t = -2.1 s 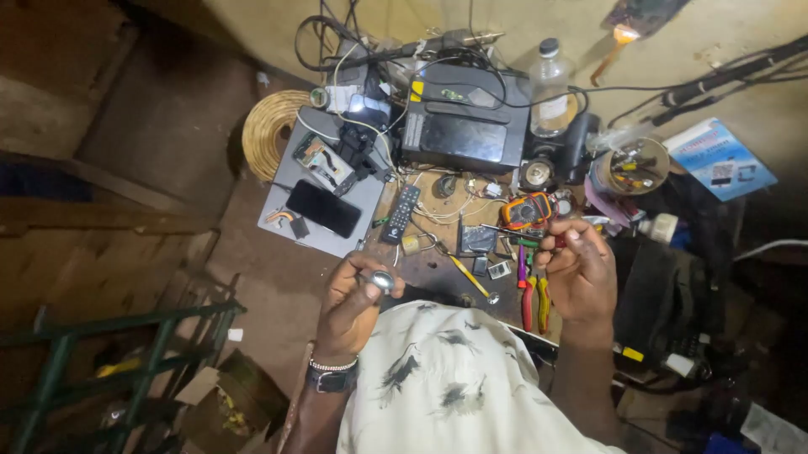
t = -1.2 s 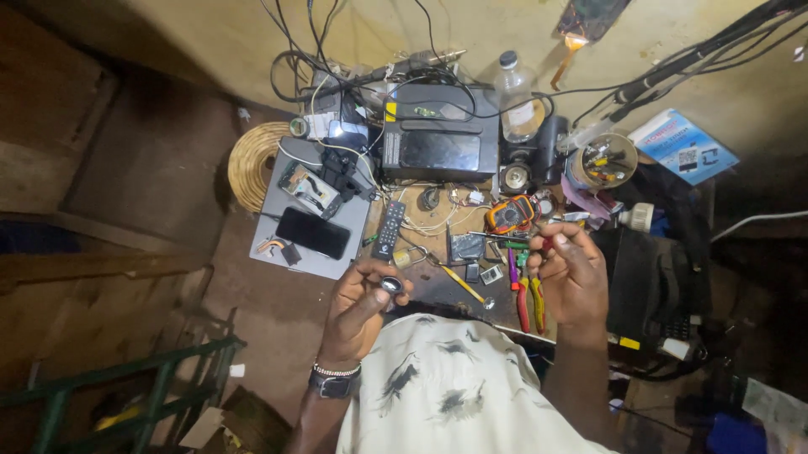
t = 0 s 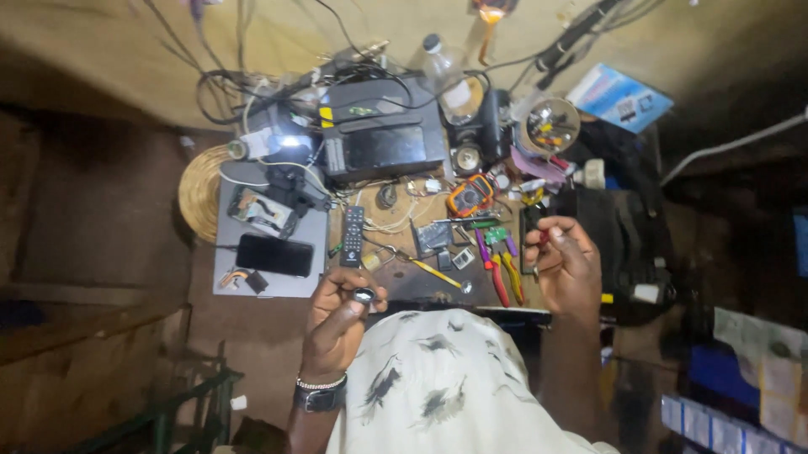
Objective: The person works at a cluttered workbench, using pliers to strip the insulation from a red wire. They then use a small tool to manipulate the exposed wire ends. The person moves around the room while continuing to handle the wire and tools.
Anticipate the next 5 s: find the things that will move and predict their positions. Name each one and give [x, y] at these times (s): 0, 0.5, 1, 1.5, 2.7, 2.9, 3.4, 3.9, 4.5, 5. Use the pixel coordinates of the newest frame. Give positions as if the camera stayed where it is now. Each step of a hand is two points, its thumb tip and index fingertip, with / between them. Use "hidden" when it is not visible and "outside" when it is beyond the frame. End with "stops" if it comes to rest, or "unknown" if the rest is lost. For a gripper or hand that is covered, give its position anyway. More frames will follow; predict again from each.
small round black and silver part: [362, 296] [347, 291] [334, 295] [369, 298] [493, 306] [501, 308] [504, 311] [508, 311] [505, 306] [493, 302]
small red wired piece: [545, 237] [587, 269] [618, 303] hidden hidden hidden hidden hidden hidden hidden
left hand: [357, 303]/[361, 284] [343, 298]/[347, 282] [328, 304]/[333, 287] [364, 306]/[369, 291] [489, 312]/[490, 300] [498, 314]/[500, 300] [501, 318]/[503, 304] [505, 314]/[506, 303] [503, 313]/[503, 300] [491, 309]/[490, 295]
right hand: [554, 231]/[544, 223] [597, 267]/[591, 259] [649, 298]/[620, 287] [631, 297]/[619, 292] [527, 283]/[527, 275] [529, 287]/[526, 281] [529, 287]/[533, 272] [524, 289]/[523, 278] [521, 289]/[525, 269] [521, 284]/[518, 271]

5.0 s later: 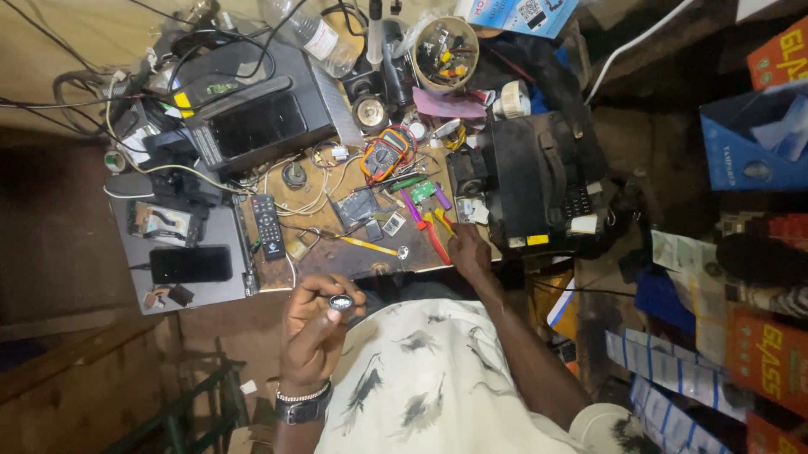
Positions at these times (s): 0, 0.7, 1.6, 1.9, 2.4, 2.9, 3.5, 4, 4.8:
red and yellow pliers: [436, 226] [428, 217] [437, 225] [438, 224] [434, 214] [431, 215] [368, 244] [368, 244] hidden
small round black and silver part: [341, 301] [305, 320] [313, 317] [308, 321] [305, 327] [300, 329] [278, 314] [252, 294] hidden
left hand: [337, 310]/[336, 294] [301, 330]/[301, 312] [310, 325]/[311, 308] [305, 330]/[305, 314] [302, 336]/[302, 321] [296, 338]/[297, 322] [268, 321]/[280, 299] [255, 302]/[273, 274] [279, 229]/[290, 227]
right hand: [456, 240]/[452, 226] [423, 236]/[433, 207] [435, 252]/[441, 223] [438, 241]/[442, 224] [431, 231]/[432, 228] [432, 234]/[432, 237] [364, 246]/[365, 238] [256, 304]/[265, 287] [261, 235]/[267, 222]

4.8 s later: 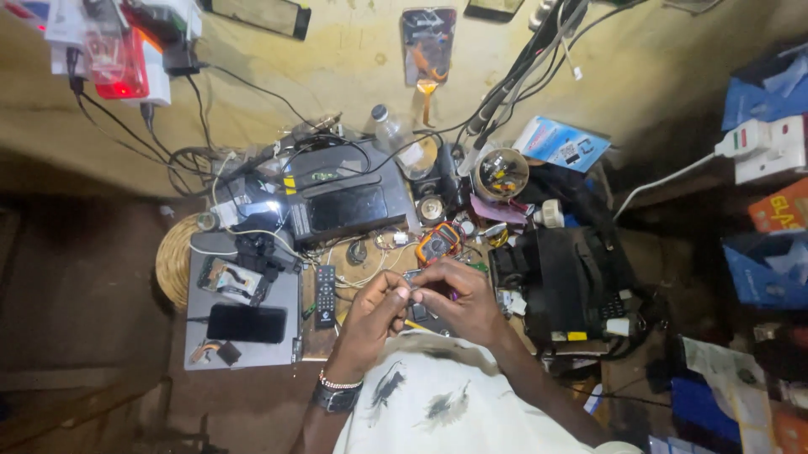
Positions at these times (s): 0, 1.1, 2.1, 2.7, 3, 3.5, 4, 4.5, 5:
left hand: [403, 291]/[408, 291] [411, 290]/[413, 294] [418, 289]/[416, 301] [422, 287]/[420, 295] [420, 285]/[417, 296] stops
right hand: [409, 292]/[412, 283] [433, 292]/[427, 283] [440, 286]/[422, 283] [436, 281]/[418, 283] [432, 282]/[417, 283] [431, 284]/[416, 283] [435, 285]/[418, 280] [432, 298]/[422, 281] [432, 295]/[422, 281]

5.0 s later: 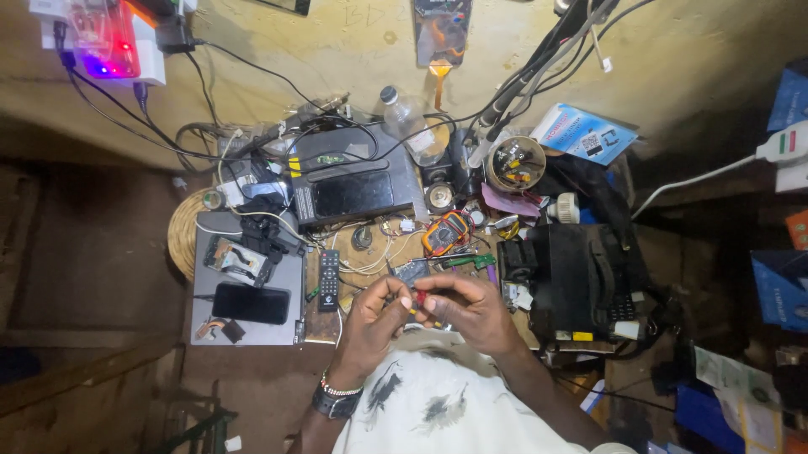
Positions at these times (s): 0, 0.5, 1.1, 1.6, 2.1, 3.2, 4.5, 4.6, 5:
left hand: [409, 295]/[407, 306] [406, 297]/[409, 305] [408, 299]/[408, 309] [410, 300]/[409, 308] [407, 305]/[404, 312] [413, 300]/[416, 309] [410, 335]/[413, 334] [409, 339]/[412, 337] [401, 352]/[409, 352]
right hand: [428, 304]/[419, 287] [421, 303]/[417, 285] [425, 307]/[418, 289] [422, 310]/[416, 293] [423, 311]/[415, 293] [433, 307]/[426, 290] [423, 332]/[418, 325] [419, 341]/[415, 334] [402, 358]/[400, 350]

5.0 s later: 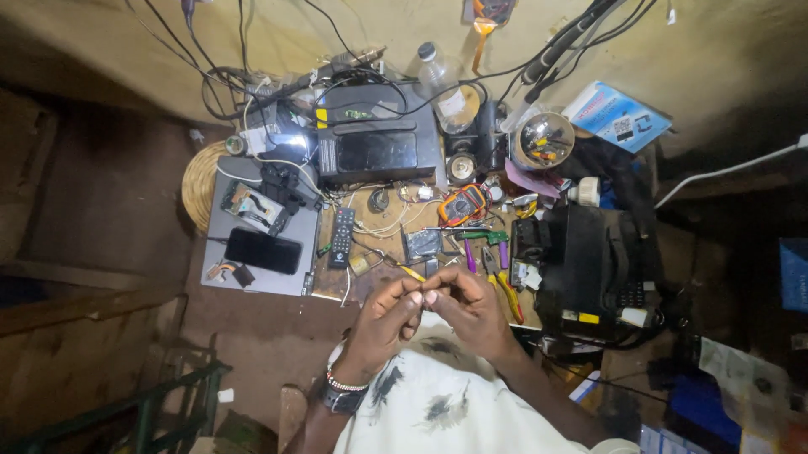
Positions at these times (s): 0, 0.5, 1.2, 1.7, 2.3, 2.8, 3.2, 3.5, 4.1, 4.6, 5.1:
small red wired piece: hidden hidden [436, 273] [430, 263] [424, 250] [416, 271] [408, 281] [408, 284] [411, 284] [407, 282] [406, 281]
left hand: [419, 293]/[426, 296] [407, 300]/[414, 305] [392, 288]/[394, 298] [382, 267]/[386, 278] [396, 252]/[401, 262] [399, 264]/[402, 275] [396, 274]/[398, 282] [397, 277]/[397, 285] [398, 284]/[396, 289] [392, 284]/[391, 287] [391, 281]/[391, 286]
right hand: [423, 293]/[422, 286] [414, 304]/[409, 296] [428, 283]/[430, 266] [421, 266]/[415, 256] [422, 262]/[427, 242] [414, 281]/[418, 262] [408, 292]/[411, 270] [407, 297]/[411, 277] [410, 298]/[411, 276] [406, 296]/[407, 274] [403, 293]/[404, 272]

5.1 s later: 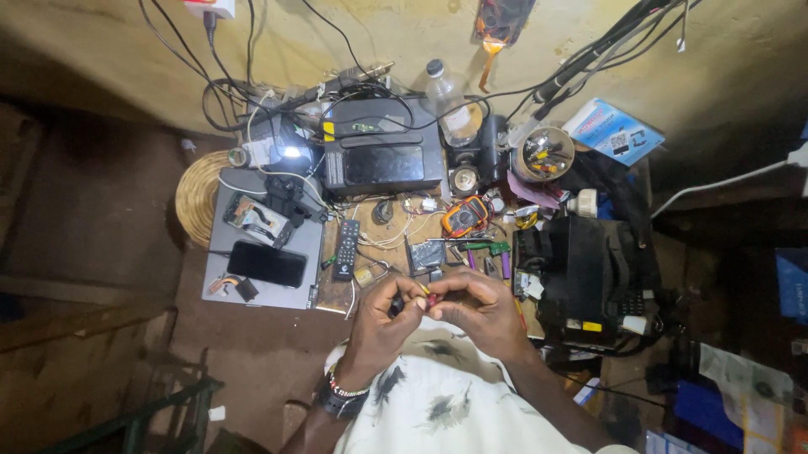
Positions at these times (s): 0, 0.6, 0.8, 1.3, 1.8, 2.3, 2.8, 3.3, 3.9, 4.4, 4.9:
small round black and silver part: [396, 304] hidden hidden hidden hidden hidden hidden [339, 310] [342, 313] [347, 299] [366, 284]
left hand: [419, 300]/[419, 304] [408, 290]/[413, 291] [411, 289]/[420, 295] [409, 288]/[420, 294] [409, 295]/[419, 302] [398, 301]/[405, 306] [398, 314]/[406, 320] [352, 322]/[352, 295] [353, 325]/[352, 298] [357, 308]/[355, 289] [375, 293]/[374, 273]
right hand: [432, 311]/[431, 290] [439, 298]/[440, 276] [431, 308]/[435, 284] [430, 311]/[431, 286] [428, 314]/[429, 291] [454, 305]/[444, 293] [410, 324]/[412, 318] [426, 280]/[428, 285] [434, 267]/[434, 270] [430, 271]/[428, 272] [441, 261]/[440, 260]

